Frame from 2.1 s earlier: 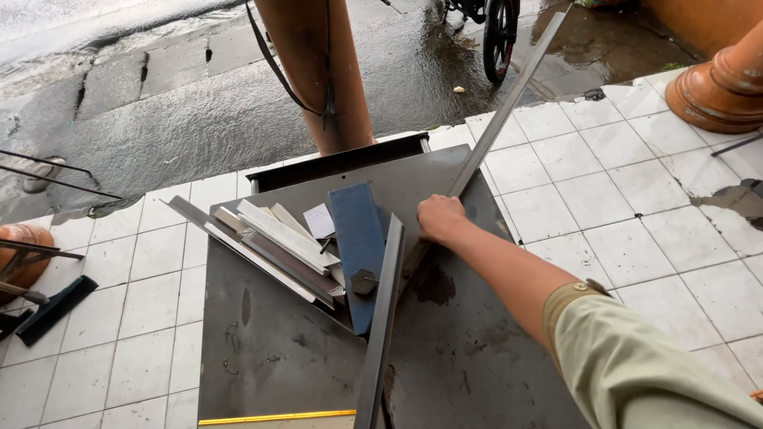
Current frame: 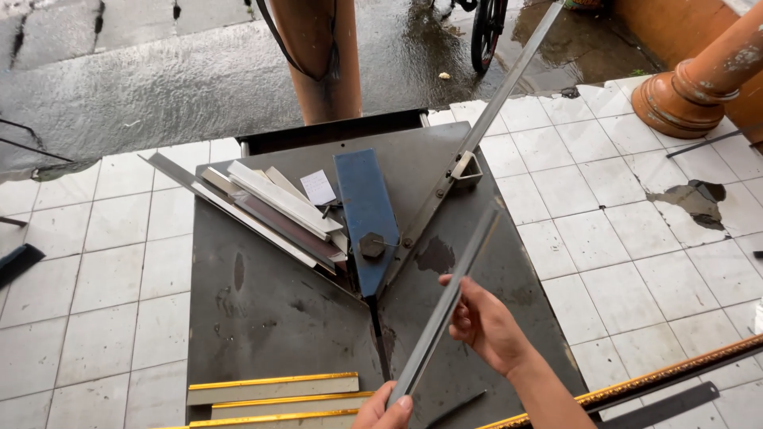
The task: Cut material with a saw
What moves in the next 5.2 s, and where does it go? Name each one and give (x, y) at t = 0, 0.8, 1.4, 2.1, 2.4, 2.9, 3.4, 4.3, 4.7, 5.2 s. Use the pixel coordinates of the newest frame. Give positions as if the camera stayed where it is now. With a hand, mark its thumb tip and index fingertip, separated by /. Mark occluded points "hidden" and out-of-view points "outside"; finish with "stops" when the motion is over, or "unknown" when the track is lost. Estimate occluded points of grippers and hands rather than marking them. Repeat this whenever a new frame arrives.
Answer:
short gold-edged frame molding: (444, 310) (439, 282) (421, 279) (421, 262) (415, 265) (413, 258) (411, 248) (420, 263) (423, 268) (426, 274)
right hand: (468, 275)/(439, 281) (444, 271)/(449, 290) (418, 263)/(454, 242) (408, 284)/(429, 250) (403, 292)/(424, 256) (399, 282)/(422, 248) (399, 273)/(420, 239) (406, 296)/(418, 266) (413, 308)/(401, 286) (416, 305)/(407, 302)

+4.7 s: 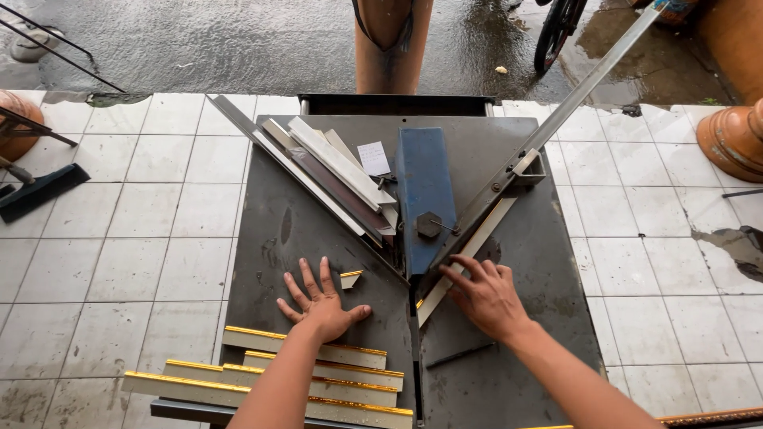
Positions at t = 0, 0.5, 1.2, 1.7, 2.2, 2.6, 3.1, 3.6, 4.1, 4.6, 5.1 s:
short gold-edged frame molding: (467, 253) (470, 259) (467, 247) (461, 253) (458, 219) (462, 230) (464, 254) (469, 263) (466, 248) stops
sliding miter saw table with blue guard: (414, 284) (414, 284) (414, 284) (413, 282) (410, 244) (412, 257) (412, 280) stops
left hand: (368, 309)/(322, 259) (368, 309)/(323, 259) (368, 308)/(323, 258) (369, 309)/(323, 259) (369, 272)/(324, 227) (368, 285)/(324, 239) (368, 307)/(322, 257) stops
right hand: (449, 291)/(442, 266) (453, 288)/(445, 283) (446, 276)/(468, 247) (443, 282)/(464, 251) (440, 249)/(462, 221) (441, 259)/(462, 232) (446, 288)/(452, 271) (454, 287)/(451, 287) (448, 278)/(446, 263) (441, 276)/(462, 245) (439, 277)/(460, 246)

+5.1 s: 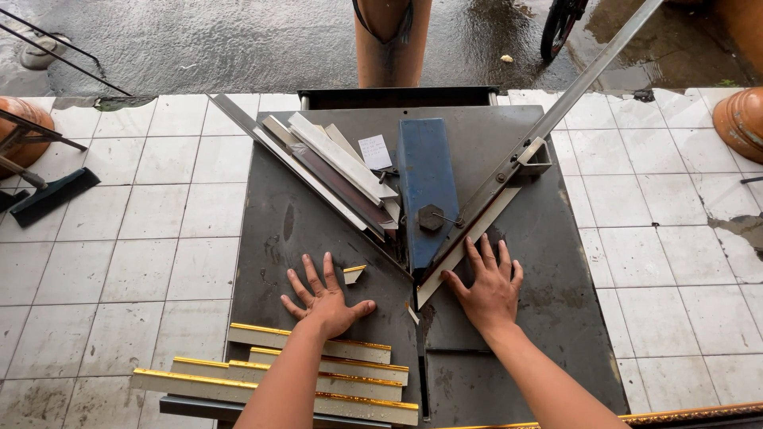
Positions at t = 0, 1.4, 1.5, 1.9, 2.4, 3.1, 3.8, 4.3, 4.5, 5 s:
short gold-edged frame molding: (467, 243) (473, 249) (472, 249) (471, 250) (470, 242) (468, 242) (468, 239) (465, 202) (464, 209) (467, 241)
sliding miter saw table with blue guard: (417, 275) (417, 273) (417, 273) (417, 273) (417, 273) (417, 273) (416, 274) (414, 228) (414, 236) (416, 275)
right hand: (445, 272)/(467, 240) (448, 284)/(450, 261) (449, 288)/(440, 271) (456, 282)/(452, 283) (453, 274)/(452, 256) (449, 270)/(465, 240) (450, 270)/(466, 240) (446, 231)/(462, 203) (446, 236)/(463, 208) (448, 270)/(465, 240)

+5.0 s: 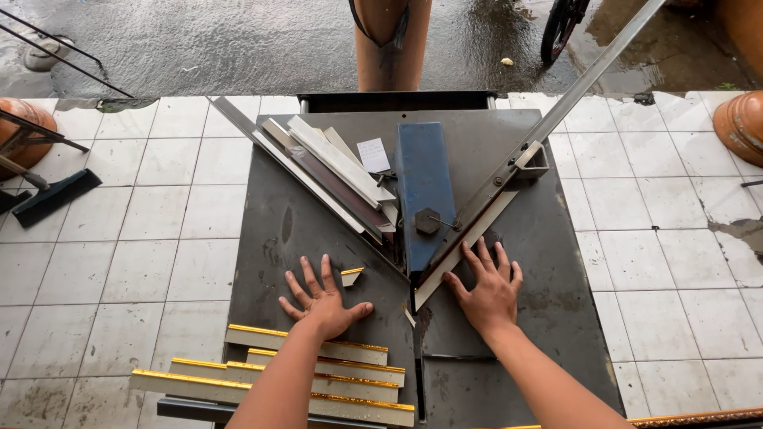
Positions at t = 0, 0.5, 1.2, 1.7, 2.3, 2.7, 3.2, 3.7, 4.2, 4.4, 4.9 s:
short gold-edged frame molding: (465, 245) (463, 216) (466, 242) (469, 249) stops
metal stop block: (532, 161) (532, 161) (532, 161) (532, 161) (532, 161) (529, 167) (532, 163) (529, 165) (523, 175) stops
sliding miter saw table with blue guard: (414, 279) (414, 242) (413, 273) (416, 281) stops
left hand: (371, 304)/(324, 256) (372, 272)/(327, 227) (367, 302)/(326, 256) (526, 267)/(505, 237) (532, 238)/(501, 245) (517, 250)/(493, 250) (518, 247)/(491, 252) (515, 252)/(490, 250) (506, 258)/(488, 248) stops
right hand: (446, 274)/(463, 245) (446, 242)/(462, 216) (446, 268)/(463, 241) (455, 284)/(467, 259) (566, 224)/(555, 221) (502, 167)/(509, 163) (509, 151)/(515, 144) (509, 138)/(506, 141) (502, 160)/(500, 158) (496, 167)/(501, 171) (488, 178)/(511, 176)

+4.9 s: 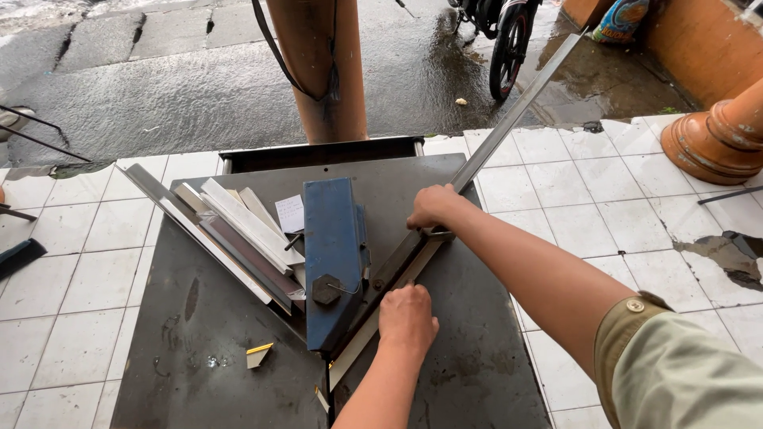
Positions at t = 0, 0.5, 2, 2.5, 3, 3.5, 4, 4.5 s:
small gold-edged offcut wedge: (258, 355) (258, 355) (258, 355) (258, 355) (258, 355) (259, 359) outside outside
left hand: (435, 320)/(416, 310) (434, 321)/(417, 312) (431, 327)/(415, 309) (453, 339)/(428, 301) outside/(311, 424) (266, 394)/(262, 384) outside outside/(520, 396)
right hand: (406, 228)/(430, 224) (415, 228)/(426, 222) (431, 207)/(443, 203) (515, 316)/(509, 362) (407, 387)/(410, 379) (388, 397)/(395, 384) outside (642, 418)/(618, 425)

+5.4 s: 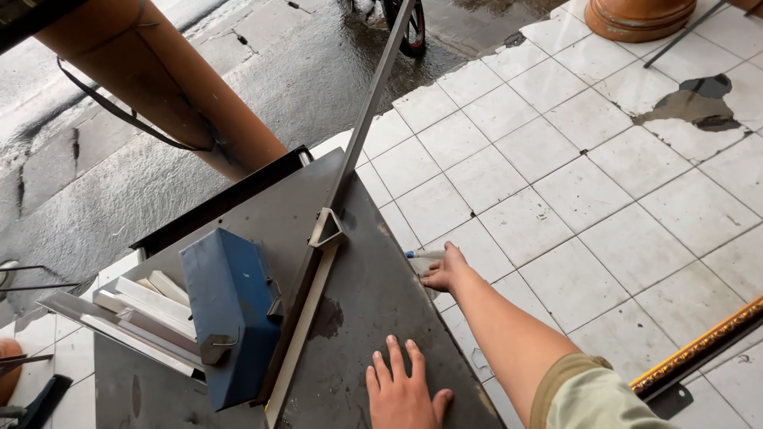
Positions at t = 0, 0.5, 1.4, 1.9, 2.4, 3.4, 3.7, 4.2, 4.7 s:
short gold-edged frame molding: (300, 334) (300, 334) (290, 339) (280, 301) (280, 330) outside outside outside outside
sliding miter saw table with blue guard: (248, 405) (248, 405) (230, 417) (227, 361) (222, 399) outside stops
left hand: (453, 395)/(411, 345) (429, 409)/(406, 368) outside outside/(202, 393) outside/(201, 420) outside outside outside outside
right hand: (447, 243)/(431, 269) (450, 250)/(452, 267) (298, 418)/(272, 383) (296, 364)/(268, 338) (304, 394)/(275, 361) outside outside outside outside

